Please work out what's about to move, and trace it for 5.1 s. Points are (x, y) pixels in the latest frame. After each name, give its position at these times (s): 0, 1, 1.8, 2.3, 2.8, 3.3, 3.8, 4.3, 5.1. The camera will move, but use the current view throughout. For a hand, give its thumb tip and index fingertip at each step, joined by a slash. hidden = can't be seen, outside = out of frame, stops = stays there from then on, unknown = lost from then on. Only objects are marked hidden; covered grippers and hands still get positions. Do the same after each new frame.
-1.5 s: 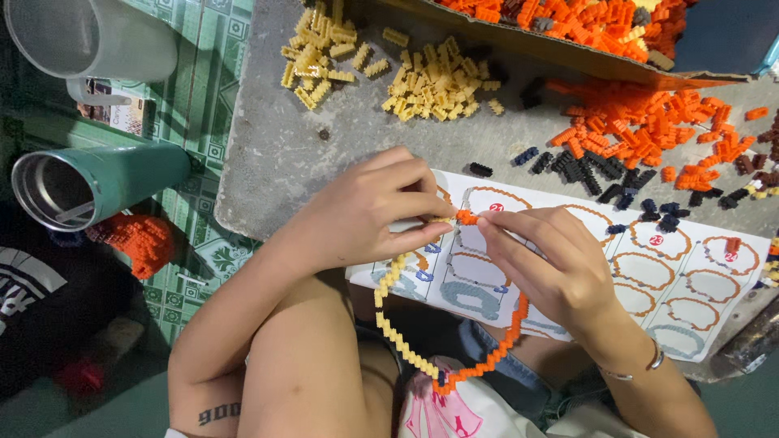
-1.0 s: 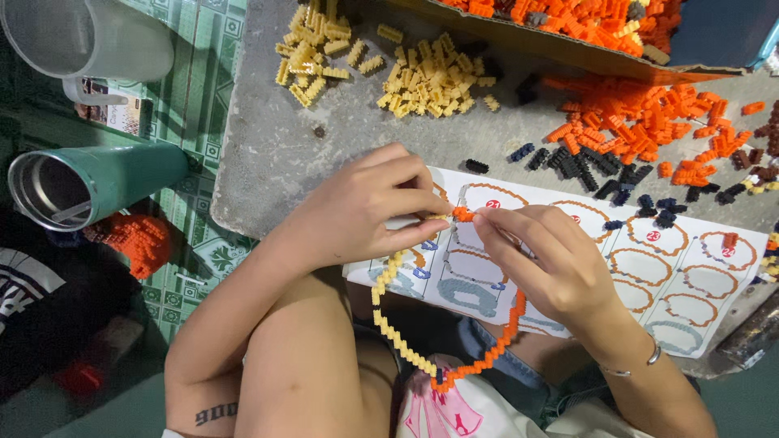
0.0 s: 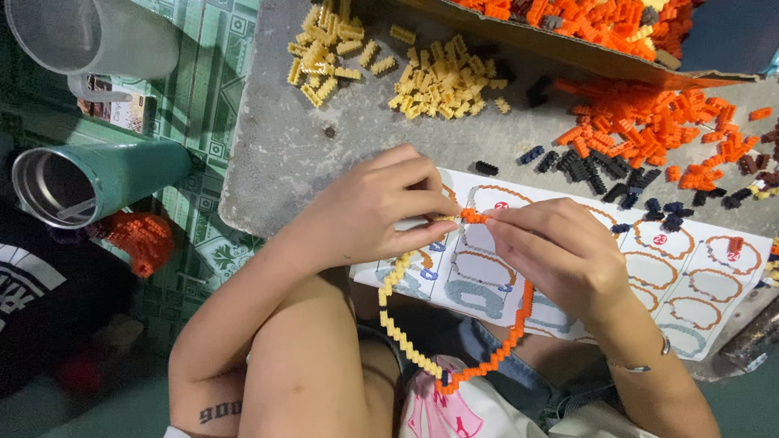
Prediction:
small orange brick: hidden hidden (543, 212) (505, 229) (501, 226) (494, 222) stops
left hand: (455, 224)/(453, 217) (455, 226)/(453, 218) (453, 225)/(452, 220) (451, 217)/(472, 214) stops
right hand: (494, 244)/(491, 228) (488, 243)/(487, 227) (548, 221)/(552, 214) (513, 245)/(517, 234) (508, 242)/(510, 234) (504, 240)/(503, 235) (502, 240)/(503, 236) (501, 236)/(502, 233) (504, 235)/(496, 223)

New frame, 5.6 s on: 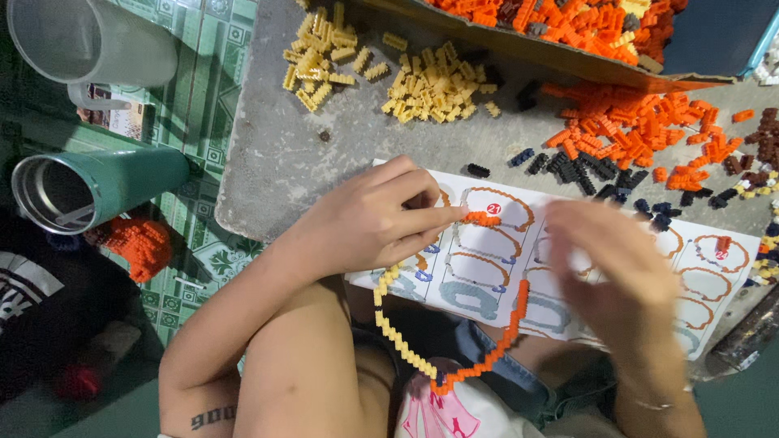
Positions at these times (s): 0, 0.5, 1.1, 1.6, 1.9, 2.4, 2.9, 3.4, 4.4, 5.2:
orange and yellow block ring: (439, 384) (444, 383) (456, 380) (450, 382) (449, 382) (444, 386) stops
right hand: (561, 230)/(545, 222) (759, 134)/(748, 123) (696, 141)/(708, 129) (700, 135)/(698, 129) (691, 134)/(698, 129) (569, 247)/(573, 232) (511, 259)/(506, 229) (505, 240)/(499, 230) (499, 239)/(497, 226) (488, 267)/(489, 234)

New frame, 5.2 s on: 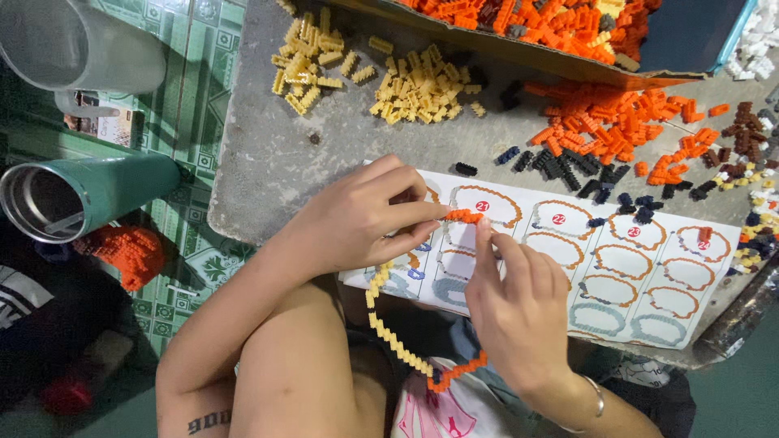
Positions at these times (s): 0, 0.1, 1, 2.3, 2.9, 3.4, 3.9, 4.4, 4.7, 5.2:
small orange brick: hidden hidden hidden (598, 180) (513, 217) (485, 226) stops
left hand: (434, 220)/(446, 211) (434, 219)/(447, 210) (438, 222)/(448, 211) (443, 224)/(461, 213) (445, 227)/(464, 214) (449, 230)/(469, 215) (441, 228)/(467, 218) stops
right hand: (480, 263)/(480, 230) (500, 268)/(500, 232) (729, 142)/(719, 132) (593, 190)/(603, 187) (520, 235)/(512, 208) (489, 239)/(485, 222) (486, 241)/(485, 223) (487, 241)/(482, 224) (479, 241)/(486, 232) (580, 254)/(586, 222)

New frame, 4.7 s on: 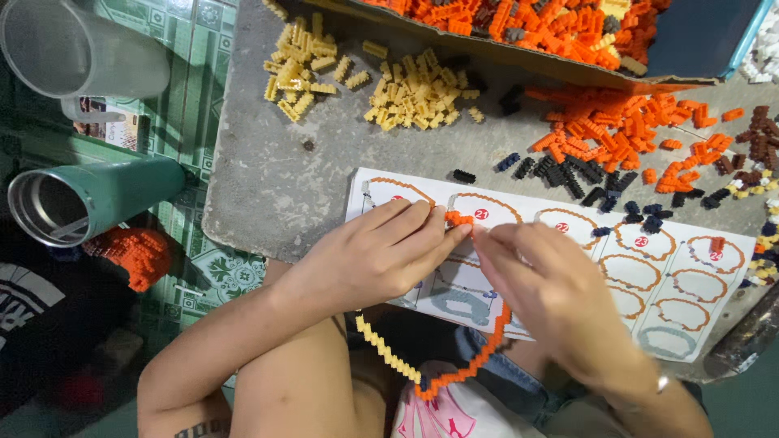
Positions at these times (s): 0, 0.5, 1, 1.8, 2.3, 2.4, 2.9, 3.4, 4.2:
small orange brick: hidden hidden hidden (530, 218) (517, 235) (515, 229) (512, 238) (484, 243) (484, 243)
right hand: (475, 251)/(482, 242) (580, 266)/(586, 233) (658, 153)/(672, 144) (528, 237)/(537, 227) (531, 258)/(528, 225) (530, 257)/(517, 223) (517, 258)/(514, 220) (486, 253)/(487, 234) (486, 249)/(487, 233)

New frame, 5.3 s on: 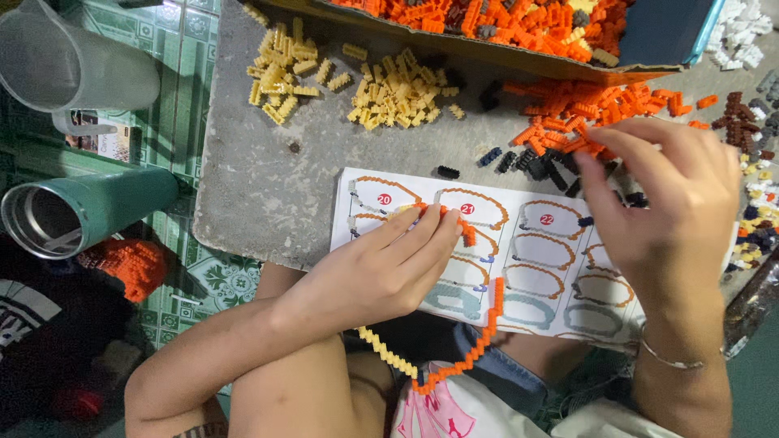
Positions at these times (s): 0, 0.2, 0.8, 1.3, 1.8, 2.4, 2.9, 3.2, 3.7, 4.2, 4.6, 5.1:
small orange brick: hidden hidden hidden hidden (516, 242) (492, 243) (481, 247) stops
left hand: (432, 254)/(456, 229) (432, 253)/(456, 229) (437, 259)/(467, 238) (440, 260)/(469, 240) (440, 263)/(469, 243) (439, 264)/(468, 242) (441, 264)/(467, 242) (441, 264)/(467, 241) (440, 266)/(466, 241) (438, 259)/(463, 243) (440, 251)/(451, 239) (448, 251)/(465, 236)
right hand: (582, 149)/(596, 137) (561, 130)/(575, 129) (560, 129)/(571, 120) (531, 239)/(532, 221) (520, 274)/(514, 252) (490, 259)/(500, 234) (484, 264)/(489, 239) (482, 264)/(488, 239) (498, 271)/(482, 241) (671, 158)/(663, 143) (689, 115)/(668, 103) (635, 129)/(633, 125)

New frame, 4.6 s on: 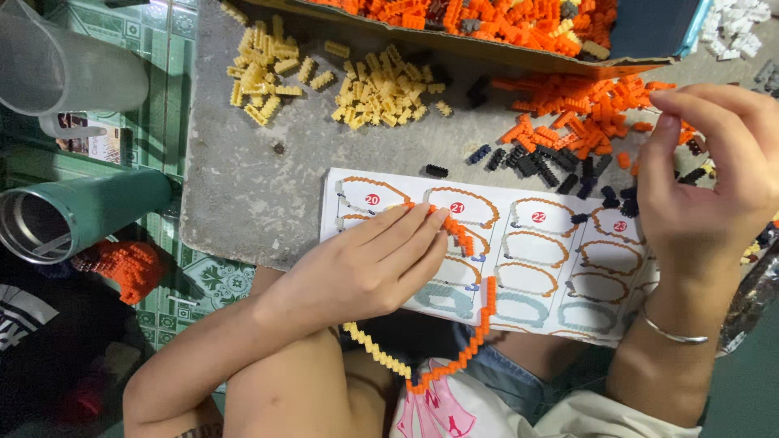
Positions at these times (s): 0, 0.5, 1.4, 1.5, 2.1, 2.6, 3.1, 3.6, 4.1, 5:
small orange brick: hidden hidden hidden hidden (565, 136) (604, 138) (510, 237) (506, 240) (478, 258) (477, 259)
left hand: (428, 252)/(440, 239) (436, 252)/(454, 236) (434, 257)/(454, 239) (434, 256)/(454, 238) (434, 257)/(455, 236) (434, 256)/(455, 238) (433, 261)/(469, 243) stops
right hand: (681, 109)/(659, 96) (627, 123)/(624, 119) (555, 122)/(559, 117) (550, 126)/(557, 115) (580, 126)/(574, 127) (596, 134)/(608, 119) (506, 256)/(508, 227) (514, 254)/(508, 232) (484, 270)/(478, 251) (479, 263)/(484, 264)

